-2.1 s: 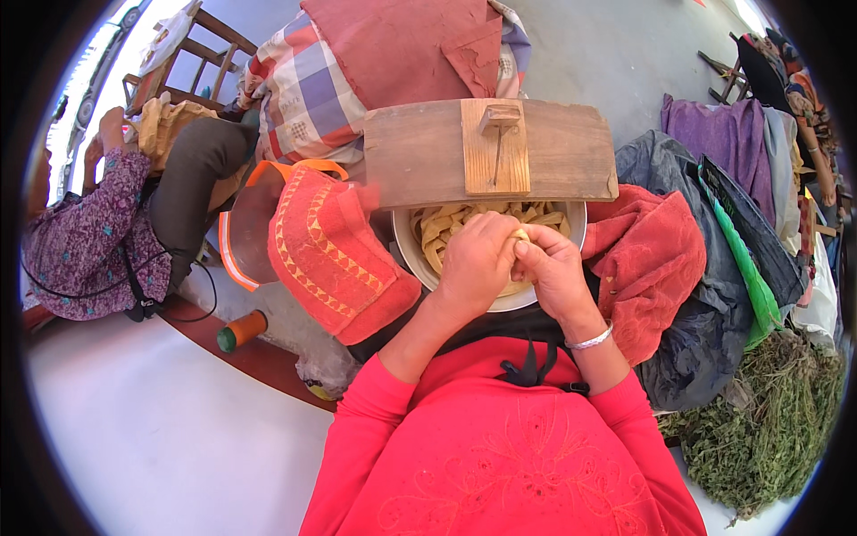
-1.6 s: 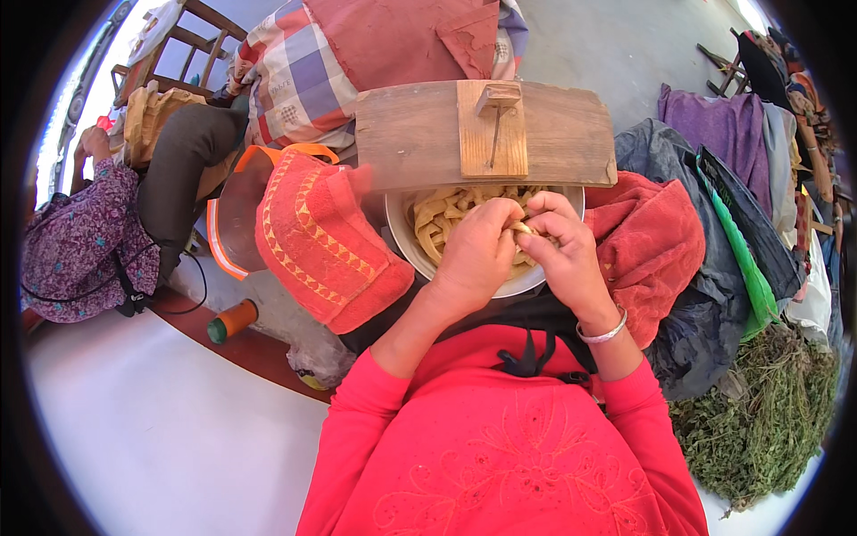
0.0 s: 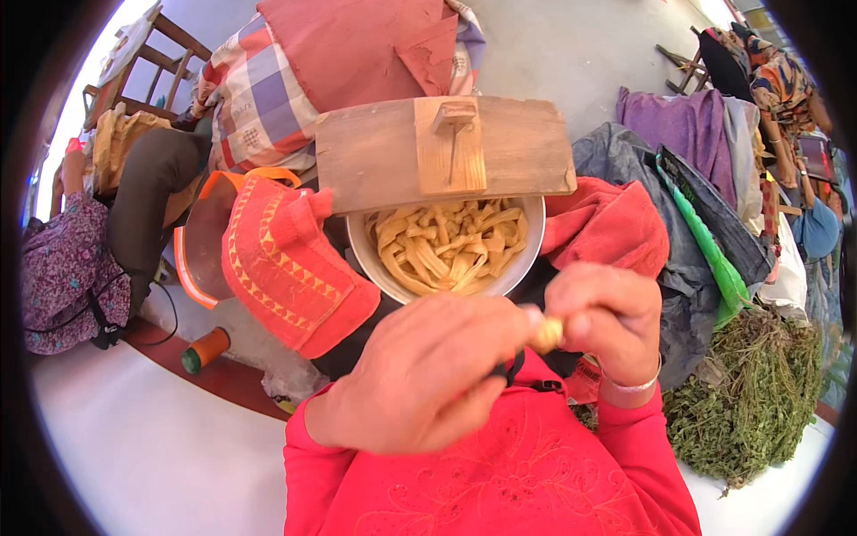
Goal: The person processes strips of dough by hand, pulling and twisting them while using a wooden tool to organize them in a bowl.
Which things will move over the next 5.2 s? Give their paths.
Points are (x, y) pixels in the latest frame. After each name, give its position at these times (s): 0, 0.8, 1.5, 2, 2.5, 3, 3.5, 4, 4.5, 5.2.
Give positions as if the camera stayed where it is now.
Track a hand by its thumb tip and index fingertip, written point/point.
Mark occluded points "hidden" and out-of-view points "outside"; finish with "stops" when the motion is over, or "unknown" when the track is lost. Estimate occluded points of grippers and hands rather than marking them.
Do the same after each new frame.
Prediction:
pale yellow dough strip: (545, 332) (476, 303) (481, 276) (451, 159) (410, 190) hidden hidden hidden hidden hidden
long pale yellow dough strip: hidden hidden hidden hidden hidden (475, 254) (458, 463) (495, 338) (490, 277) (544, 267)
left hand: (507, 372)/(535, 318) (451, 319)/(439, 326) (457, 289)/(452, 280) (431, 164)/(432, 152) (412, 197)/(405, 181) (480, 267)/(468, 269) (422, 511)/(408, 472) (418, 293)/(423, 254) (439, 287)/(445, 271) (502, 225)/(519, 260)
right hand: (564, 323)/(552, 312) (515, 305)/(514, 289) (508, 280)/(506, 267) (482, 160)/(480, 155) (499, 197)/(503, 183) (501, 233)/(502, 220) (487, 435)/(463, 393) (597, 324)/(597, 310) (543, 290)/(554, 281) (523, 268)/(497, 260)

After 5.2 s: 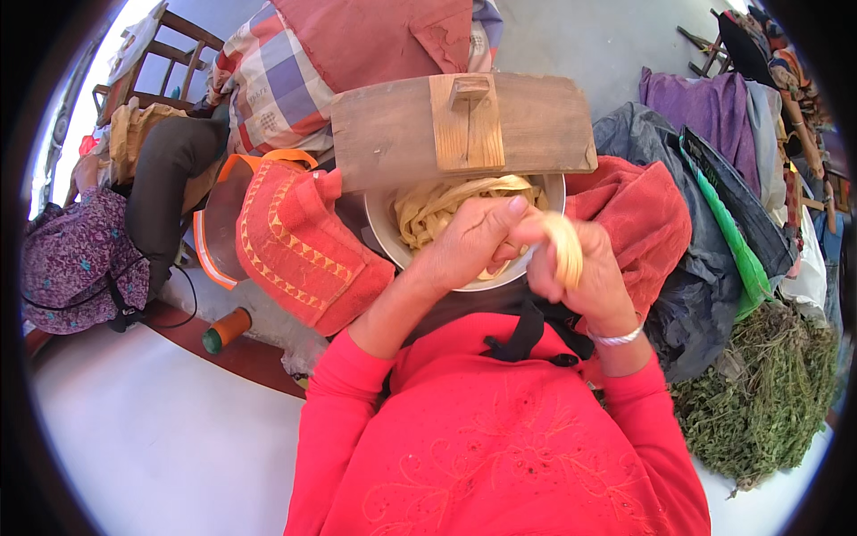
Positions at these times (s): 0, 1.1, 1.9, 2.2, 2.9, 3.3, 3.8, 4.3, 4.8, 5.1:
long pale yellow dough strip: (562, 245) (519, 221) (510, 218) (506, 202) (440, 141) (494, 231) (564, 212) (529, 209) (522, 228) (522, 210)
left hand: (519, 201)/(537, 238) (526, 239)/(521, 202) (484, 226)/(483, 216) (491, 206)/(488, 204) (428, 139)/(419, 139) (496, 205)/(505, 214) (544, 240)/(558, 211) (509, 220)/(515, 205) (511, 243)/(519, 211) (516, 211)/(517, 194)
right hand: (540, 245)/(513, 236) (516, 218)/(504, 207) (542, 185)/(529, 170) (526, 195)/(517, 191) (507, 148)/(506, 142) (493, 170)/(515, 183) (538, 204)/(527, 182) (522, 204)/(522, 199) (516, 228)/(502, 227) (521, 217)/(518, 210)

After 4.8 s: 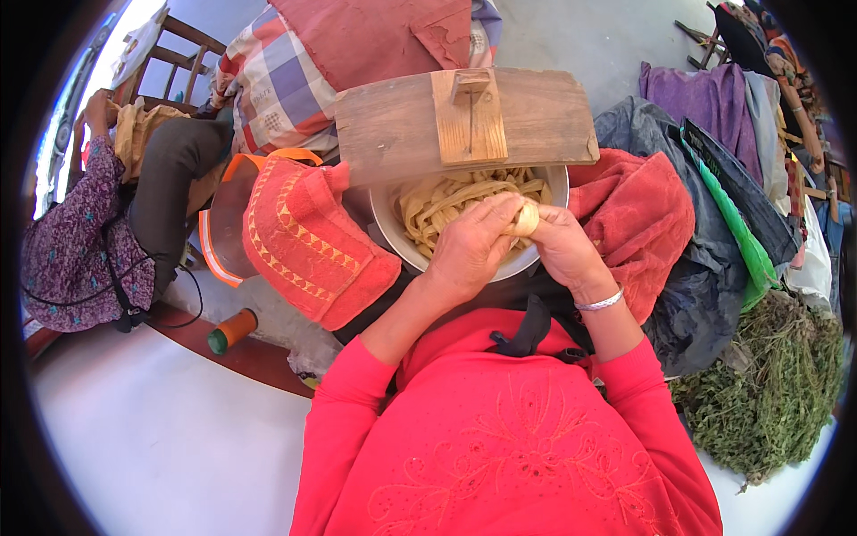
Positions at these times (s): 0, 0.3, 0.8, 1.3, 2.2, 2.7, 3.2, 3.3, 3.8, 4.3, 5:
long pale yellow dough strip: (525, 218) (524, 201) (521, 227) (516, 213) (478, 160) (439, 139) (526, 208) (500, 231) (516, 180) (521, 208) (514, 223)
left hand: (515, 233)/(521, 201) (518, 202)/(519, 185) (508, 219)/(529, 230) (510, 223)/(502, 221) (460, 160)/(471, 159) (431, 138)/(425, 137) (499, 219)/(514, 225) (471, 198)/(482, 213) (521, 205)/(531, 184) (510, 219)/(511, 193) (503, 239)/(504, 250)
right hand: (519, 219)/(505, 218) (524, 208)/(520, 201) (535, 180)/(535, 178) (519, 201)/(515, 200) (511, 157)/(508, 152) (511, 146)/(510, 143) (538, 155)/(559, 171) (528, 225)/(549, 233) (514, 179)/(507, 160) (513, 203)/(496, 209) (532, 178)/(528, 168)

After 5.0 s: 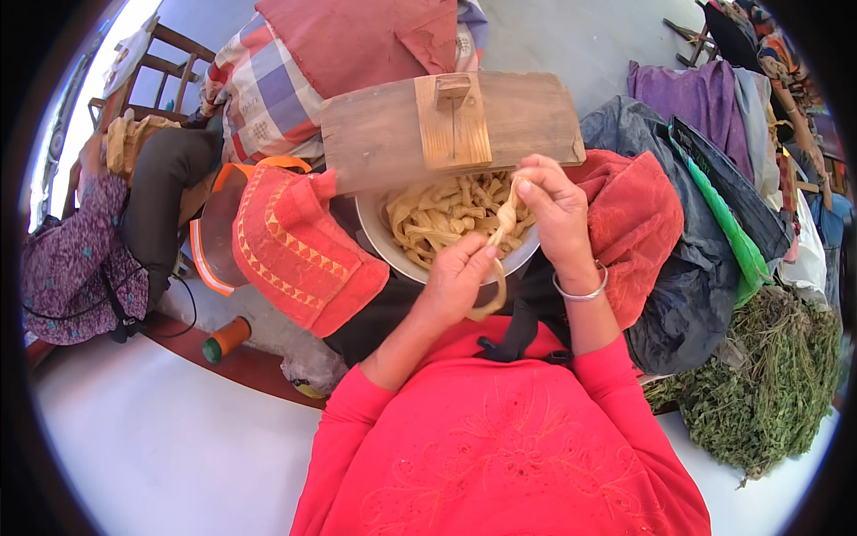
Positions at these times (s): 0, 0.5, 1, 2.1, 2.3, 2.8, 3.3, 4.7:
long pale yellow dough strip: (502, 228) (493, 222) (457, 141) (528, 204) (510, 189) (498, 254) (498, 198) (460, 144)
left hand: (492, 244)/(493, 255) (484, 227)/(476, 240) (432, 139)/(436, 144) (516, 235)/(522, 201) (511, 216)/(520, 198) (488, 263)/(487, 235) (491, 199)/(499, 201) (437, 139)/(437, 140)
right hand: (520, 183)/(516, 173) (514, 221)/(507, 217) (495, 142)/(491, 134) (516, 196)/(502, 179) (502, 186)/(501, 172) (492, 254)/(479, 259) (504, 199)/(503, 194) (487, 139)/(486, 136)

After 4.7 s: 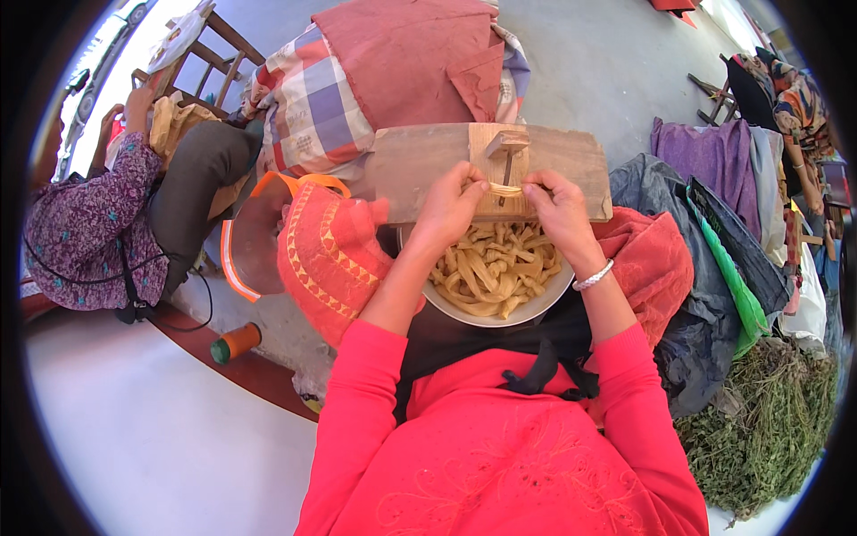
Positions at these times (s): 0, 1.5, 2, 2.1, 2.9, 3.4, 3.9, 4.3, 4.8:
long pale yellow dough strip: (502, 190) (544, 253) (536, 249) (539, 239) (525, 271) (522, 277) (519, 255) (518, 261) (500, 192)
left hand: (483, 183)/(482, 184) (520, 267)/(528, 251) (534, 259)/(523, 249) (533, 244)/(521, 241) (505, 279)/(500, 276) (495, 276)/(490, 274) (509, 251)/(502, 258) (500, 264)/(498, 268) (478, 190)/(480, 190)
right hand: (527, 189)/(525, 186) (535, 255)/(530, 257) (528, 261)/(522, 254) (536, 254)/(534, 244) (581, 243)/(574, 236) (550, 291)/(558, 285) (534, 254)/(530, 255) (538, 267)/(543, 261) (532, 193)/(529, 187)

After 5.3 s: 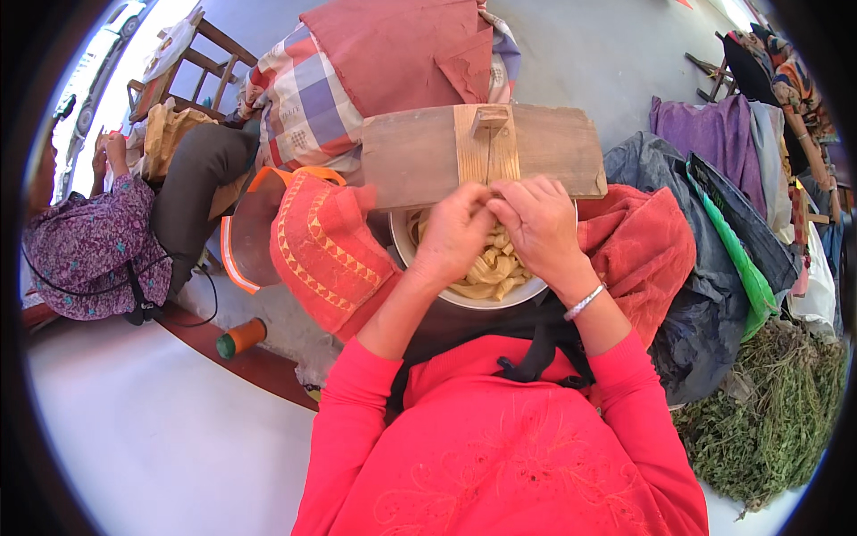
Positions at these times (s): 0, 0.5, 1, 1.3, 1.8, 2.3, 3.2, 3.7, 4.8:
long pale yellow dough strip: (490, 214) (561, 468) (538, 224) (535, 241) (537, 210) (520, 221) (524, 227) (495, 185) (492, 222)
left hand: (492, 206)/(489, 209) (539, 438)/(548, 405) (533, 247)/(541, 236) (518, 249)/(523, 232) (527, 218)/(521, 210) (496, 242)/(491, 229) (517, 226)/(512, 229) (473, 179)/(475, 181) (499, 205)/(504, 216)
right hand: (497, 197)/(514, 201) (550, 488)/(521, 487) (535, 217)/(534, 199) (528, 237)/(515, 245) (535, 227)/(533, 218) (565, 191)/(563, 165) (524, 240)/(513, 221) (523, 178)/(516, 174) (502, 211)/(511, 202)

